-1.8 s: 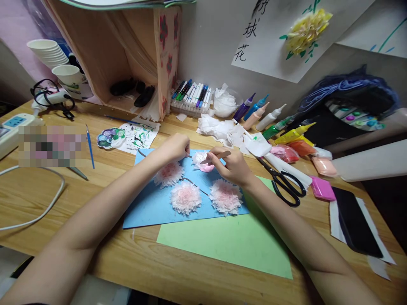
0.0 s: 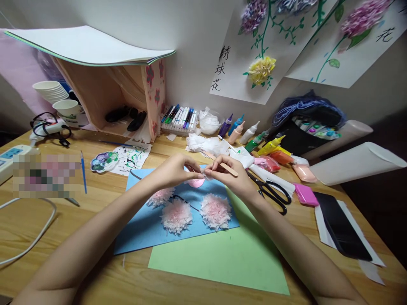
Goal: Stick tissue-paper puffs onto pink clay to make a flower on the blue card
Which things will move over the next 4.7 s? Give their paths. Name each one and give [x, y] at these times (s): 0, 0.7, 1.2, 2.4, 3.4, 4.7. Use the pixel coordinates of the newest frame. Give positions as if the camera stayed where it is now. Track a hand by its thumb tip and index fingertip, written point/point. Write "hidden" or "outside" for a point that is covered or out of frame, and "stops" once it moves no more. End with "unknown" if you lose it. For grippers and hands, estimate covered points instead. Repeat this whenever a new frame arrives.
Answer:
wooden sculpting stick: [228, 169] [220, 165] [223, 185] [212, 192] [202, 174] [216, 149]
small white tissue piece: [204, 169] [202, 173] [194, 193] [189, 186] [189, 178] hidden
left hand: [204, 177]/[202, 175] [203, 175]/[198, 179] [191, 193]/[188, 193] [186, 182]/[184, 181] [174, 181]/[175, 178] [170, 181]/[175, 179]
right hand: [207, 171]/[215, 170] [203, 179]/[215, 173] [206, 176]/[207, 184] [205, 189]/[207, 199] [193, 161]/[199, 182] [216, 153]/[212, 155]

